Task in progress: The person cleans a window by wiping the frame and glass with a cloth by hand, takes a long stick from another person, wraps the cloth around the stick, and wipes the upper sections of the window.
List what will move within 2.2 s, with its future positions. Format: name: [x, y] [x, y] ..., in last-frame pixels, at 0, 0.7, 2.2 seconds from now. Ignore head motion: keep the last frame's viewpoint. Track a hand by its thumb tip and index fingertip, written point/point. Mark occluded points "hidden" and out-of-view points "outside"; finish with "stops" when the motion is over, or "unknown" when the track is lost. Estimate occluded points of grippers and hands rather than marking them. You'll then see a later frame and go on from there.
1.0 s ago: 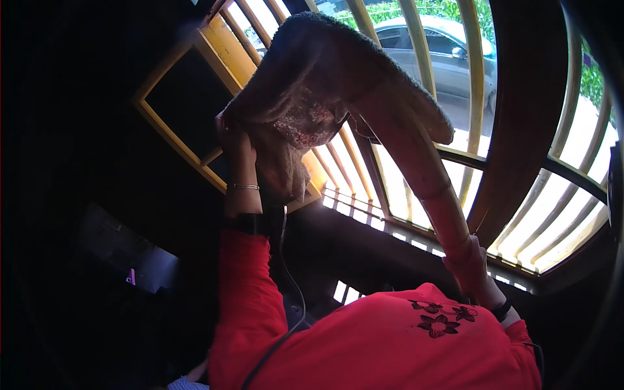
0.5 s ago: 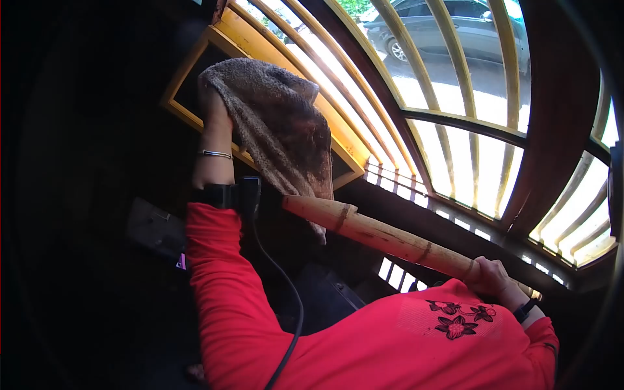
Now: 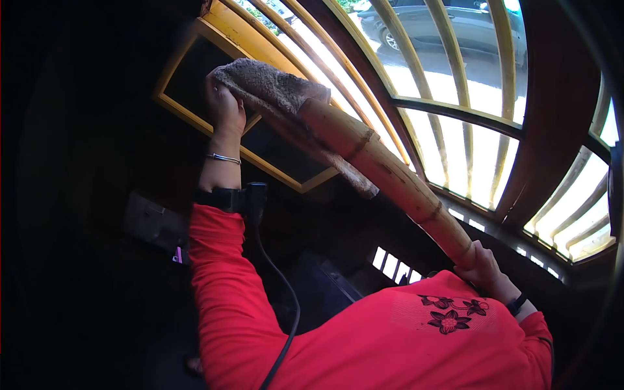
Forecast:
gray-brown terry cloth: [278, 102] [390, 162] [378, 171]
long bamboo stick: [400, 183] [436, 207] [423, 200]
left hand: [222, 72]/[223, 65] [337, 118]/[354, 105] [296, 105]/[291, 122]
right hand: [458, 269]/[470, 251] [464, 253]/[478, 239] [479, 261]/[493, 247]

